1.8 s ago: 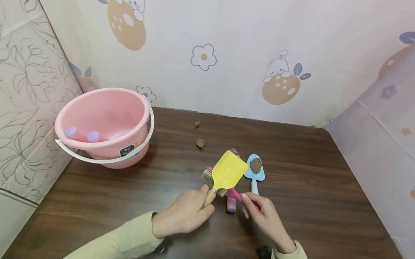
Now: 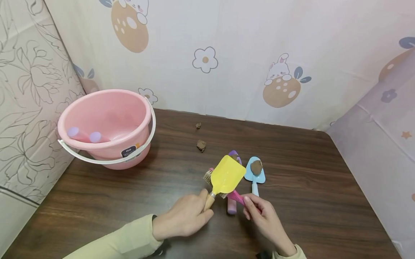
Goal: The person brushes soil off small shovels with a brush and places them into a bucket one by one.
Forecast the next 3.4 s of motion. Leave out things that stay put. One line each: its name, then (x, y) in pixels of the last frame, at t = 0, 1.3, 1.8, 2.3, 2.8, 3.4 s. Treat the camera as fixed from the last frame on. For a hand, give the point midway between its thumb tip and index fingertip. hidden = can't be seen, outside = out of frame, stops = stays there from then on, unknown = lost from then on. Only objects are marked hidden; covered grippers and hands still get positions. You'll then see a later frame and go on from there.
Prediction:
pink scrubbing brush: (236, 196) (251, 180) stops
yellow shovel with wooden handle: (218, 187) (202, 169) (179, 145) (155, 128) (128, 112) (99, 110)
left hand: (214, 211) (199, 193) (177, 168) (154, 152) (127, 135) (98, 127)
right hand: (249, 204) (268, 194) stops

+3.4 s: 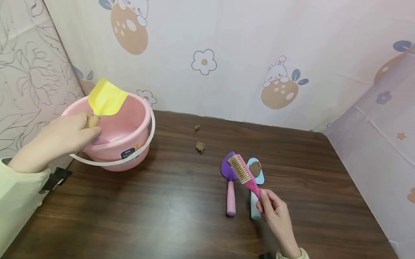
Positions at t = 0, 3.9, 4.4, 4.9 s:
yellow shovel with wooden handle: (99, 111) hidden (114, 134) (114, 134)

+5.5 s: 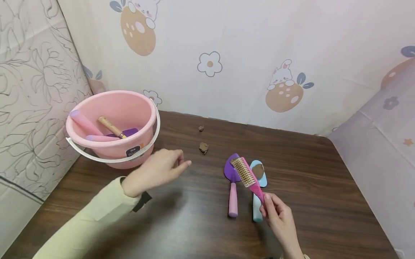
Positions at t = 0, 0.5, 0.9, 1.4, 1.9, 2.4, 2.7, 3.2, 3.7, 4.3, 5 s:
pink scrubbing brush: (254, 185) (253, 186) (254, 185) (254, 185) (256, 185) (257, 185) (256, 185) (249, 189) (237, 198) (242, 190) (244, 187)
purple shovel with pink handle: (233, 184) (233, 184) (233, 184) (233, 184) (234, 183) (231, 182) (225, 183) (217, 190) (214, 194) (213, 198) (211, 195)
left hand: (191, 167) (208, 192) (218, 194) (230, 197) (238, 200) (237, 195) (233, 198) (223, 205) (220, 210) (215, 215) (212, 213)

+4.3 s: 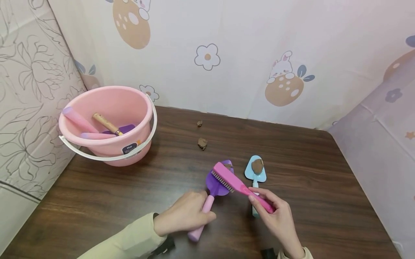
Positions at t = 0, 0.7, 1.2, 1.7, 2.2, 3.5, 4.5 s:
pink scrubbing brush: (241, 187) (243, 184) (249, 181) (260, 178) (243, 185) (259, 178) (243, 186)
right hand: (257, 197) (259, 192) (266, 190) (278, 188) (260, 196) (273, 189) (260, 196)

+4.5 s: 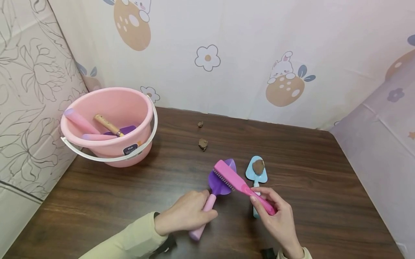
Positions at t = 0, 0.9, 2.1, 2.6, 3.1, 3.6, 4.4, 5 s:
pink scrubbing brush: (243, 186) (259, 180) (254, 181) (253, 182) stops
purple shovel with pink handle: (213, 194) (216, 196) (209, 189) (207, 189) (209, 190) (204, 179) (182, 157) (161, 142)
left hand: (217, 212) (217, 214) (210, 205) (210, 205) (211, 207) (208, 195) (187, 174) (166, 159)
right hand: (261, 197) (275, 191) (270, 191) (269, 191) stops

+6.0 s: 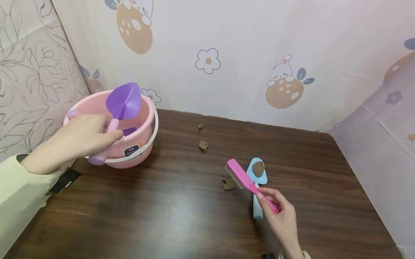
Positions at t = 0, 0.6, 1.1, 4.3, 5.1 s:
purple shovel with pink handle: (116, 120) (105, 116) (107, 120) (92, 131) (101, 137)
left hand: (117, 134) (107, 127) (106, 129) (102, 122) (139, 113)

